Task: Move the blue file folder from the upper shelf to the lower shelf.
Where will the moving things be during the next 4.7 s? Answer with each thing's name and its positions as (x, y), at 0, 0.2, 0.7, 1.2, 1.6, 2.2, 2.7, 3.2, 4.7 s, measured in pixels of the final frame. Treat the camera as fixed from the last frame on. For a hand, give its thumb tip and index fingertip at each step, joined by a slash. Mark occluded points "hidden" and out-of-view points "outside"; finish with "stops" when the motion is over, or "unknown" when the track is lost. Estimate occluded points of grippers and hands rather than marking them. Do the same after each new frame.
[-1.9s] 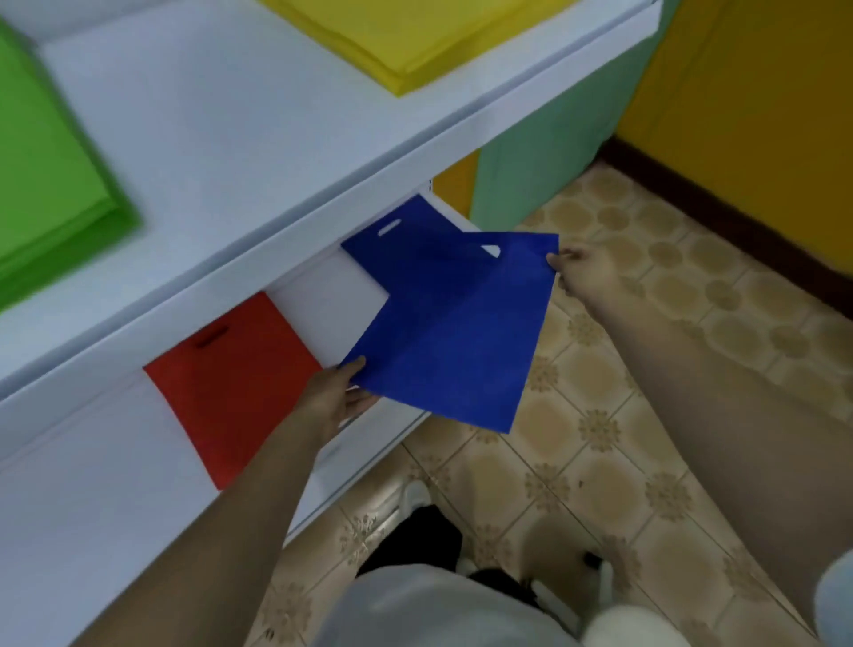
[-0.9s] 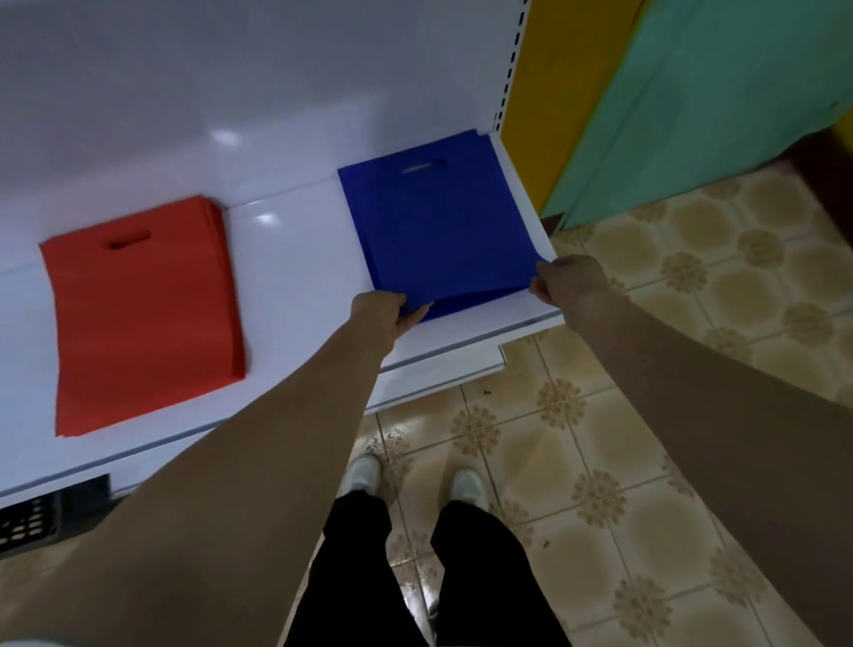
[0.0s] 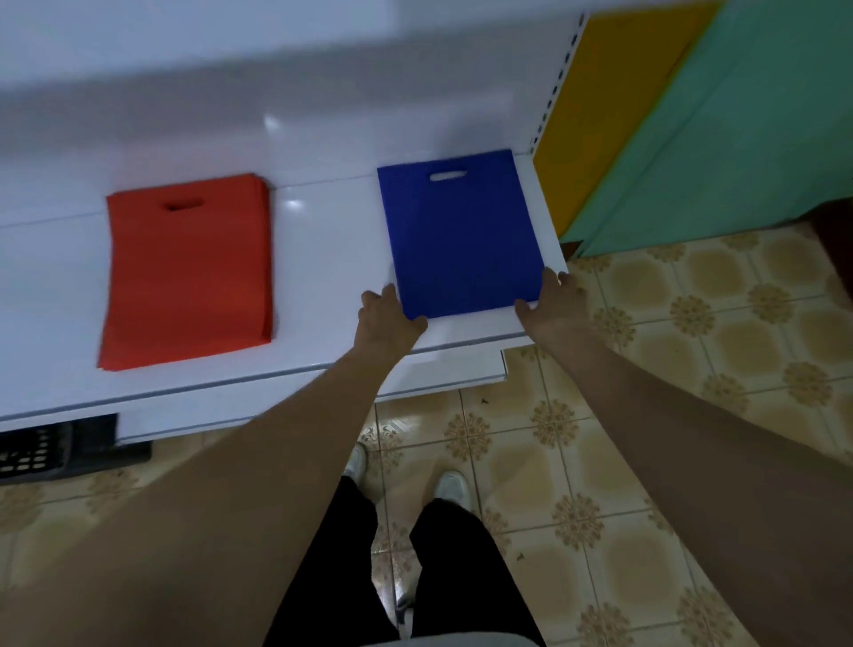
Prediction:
blue flat bag with handle slot: hidden hidden outside outside outside hidden hidden outside (462, 240)
left hand: (421, 314)/(392, 287) (378, 322)/(340, 282) outside unknown
right hand: (514, 296)/(543, 268) (417, 257)/(451, 216) unknown

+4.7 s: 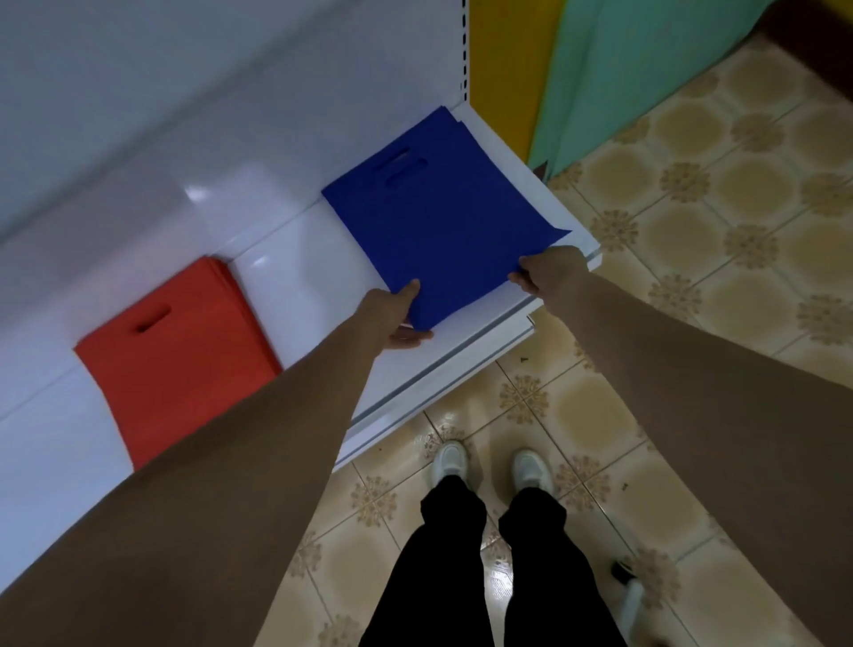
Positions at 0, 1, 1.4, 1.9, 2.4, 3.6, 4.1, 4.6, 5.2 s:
blue flat bag with handle slot: hidden hidden hidden hidden hidden hidden hidden outside (441, 311)
left hand: (419, 284)/(419, 307) (393, 248)/(362, 230) (321, 292)/(289, 268) outside unknown
right hand: (519, 264)/(524, 260) (528, 267)/(541, 268) (376, 342)/(413, 248) unknown

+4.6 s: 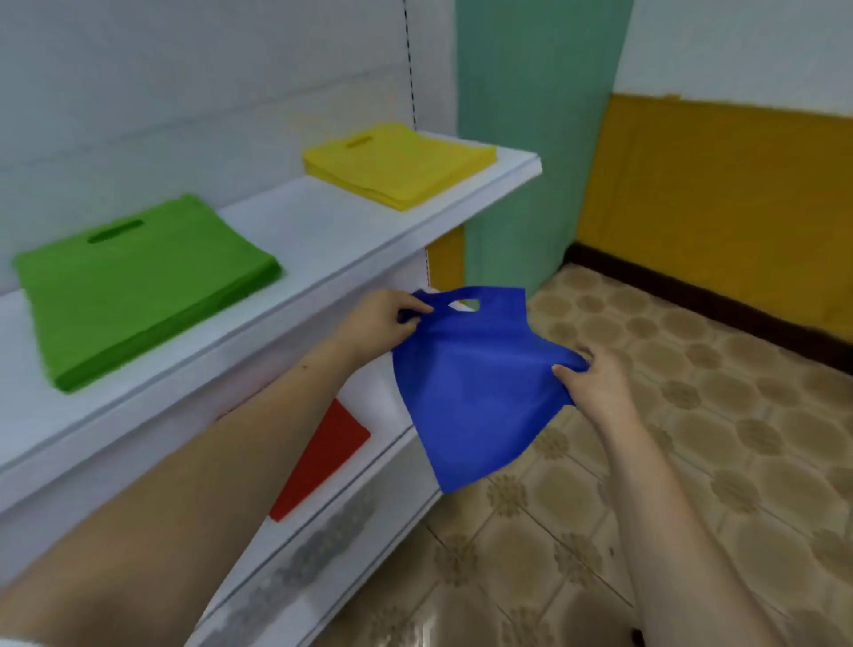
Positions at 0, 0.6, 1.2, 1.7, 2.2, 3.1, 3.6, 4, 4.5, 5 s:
blue flat bag with handle slot: (477, 383) (445, 349) (431, 333) stops
left hand: (411, 319)/(428, 310) (384, 331)/(386, 321) (374, 327)/(374, 329) (375, 331)/(374, 330) (409, 303)/(394, 302) outside outside outside outside outside
right hand: (554, 365)/(573, 342) (504, 347)/(508, 349) (487, 320)/(484, 320) (478, 326)/(479, 327) (465, 307)/(471, 297) outside outside outside outside outside

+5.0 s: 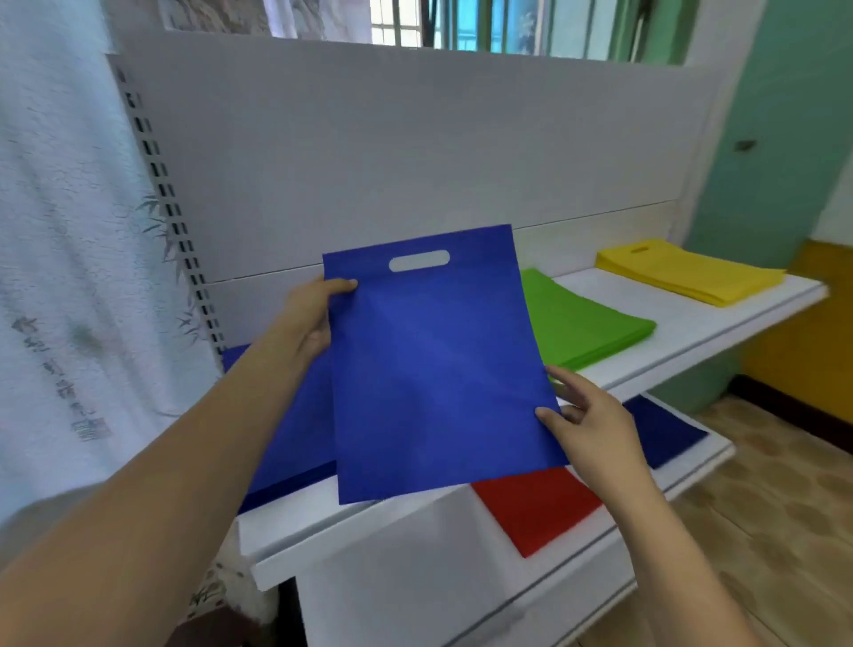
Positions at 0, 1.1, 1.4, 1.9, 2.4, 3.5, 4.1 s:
blue flat bag with handle slot: (437, 367) (784, 475) (707, 429) (644, 421) (644, 420) (659, 411) (659, 411)
left hand: (361, 287)/(360, 277) (683, 408)/(690, 411) (636, 394)/(628, 397) (583, 405)/(584, 406) (603, 413)/(601, 413) (742, 375)/(726, 369) (393, 370)/(375, 358)
right hand: (541, 405)/(542, 361) outside (790, 440)/(795, 446) (712, 434)/(703, 429) (703, 427)/(698, 433) (822, 344)/(798, 325) (592, 408)/(574, 369)

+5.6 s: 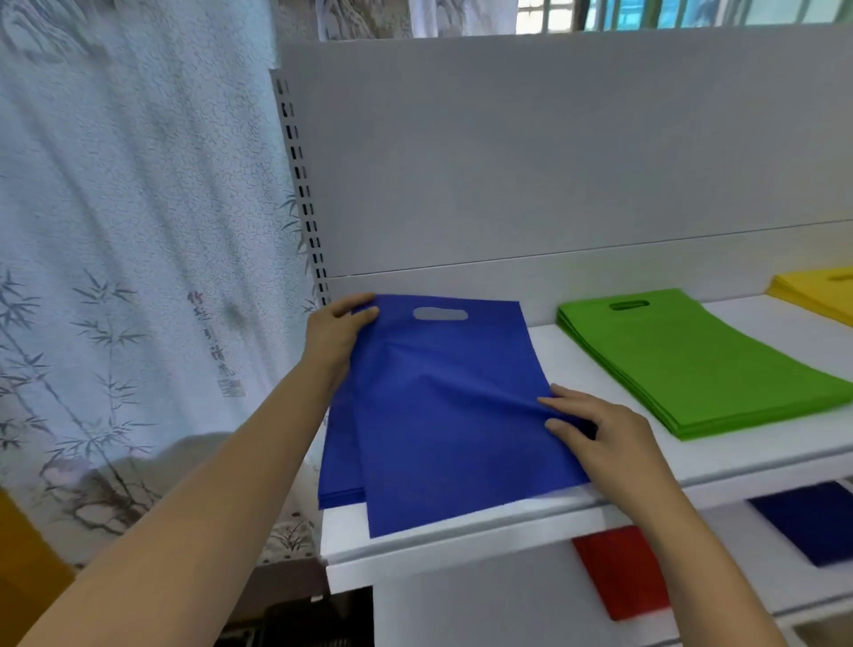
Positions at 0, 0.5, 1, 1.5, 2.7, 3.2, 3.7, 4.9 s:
blue flat bag with handle slot: (456, 411) (673, 428) outside outside (807, 499) stops
left hand: (379, 312)/(375, 295) (587, 295)/(595, 299) outside (844, 494)/(826, 495) (736, 466)/(737, 468) (813, 480)/(769, 463) outside (352, 358)/(337, 340)
right hand: (549, 423)/(538, 397) outside outside outside outside outside outside (487, 410)/(497, 364)

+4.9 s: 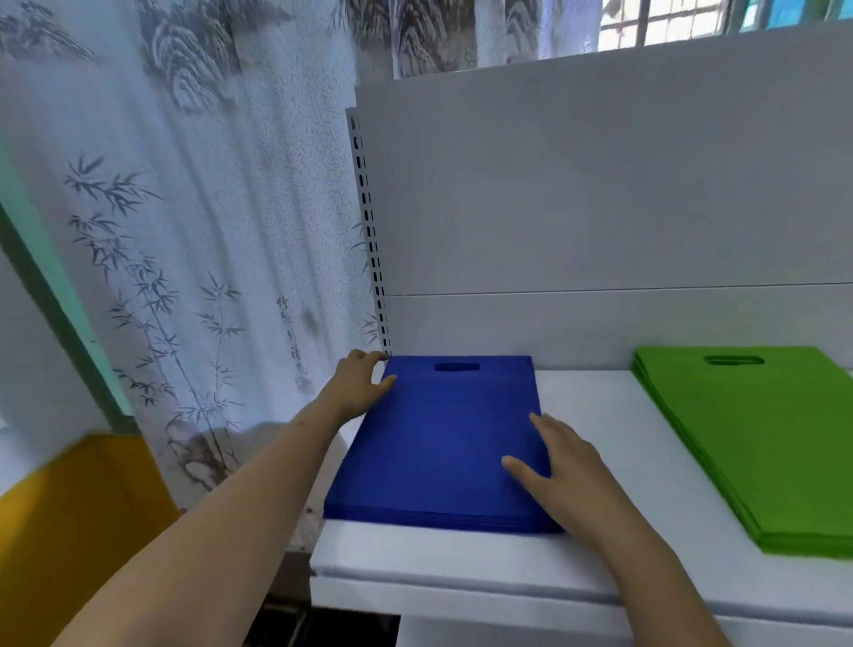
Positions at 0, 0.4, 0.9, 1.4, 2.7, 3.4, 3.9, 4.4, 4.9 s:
blue flat bag with handle slot: (446, 438) (440, 432) (456, 451) (718, 550) outside outside outside stops
left hand: (394, 375)/(386, 355) (398, 377)/(396, 369) (419, 339)/(419, 325) (588, 365)/(595, 358) outside outside outside outside outside
right hand: (505, 454)/(532, 406) (506, 462)/(511, 437) (575, 515)/(566, 472) outside outside outside outside outside outside

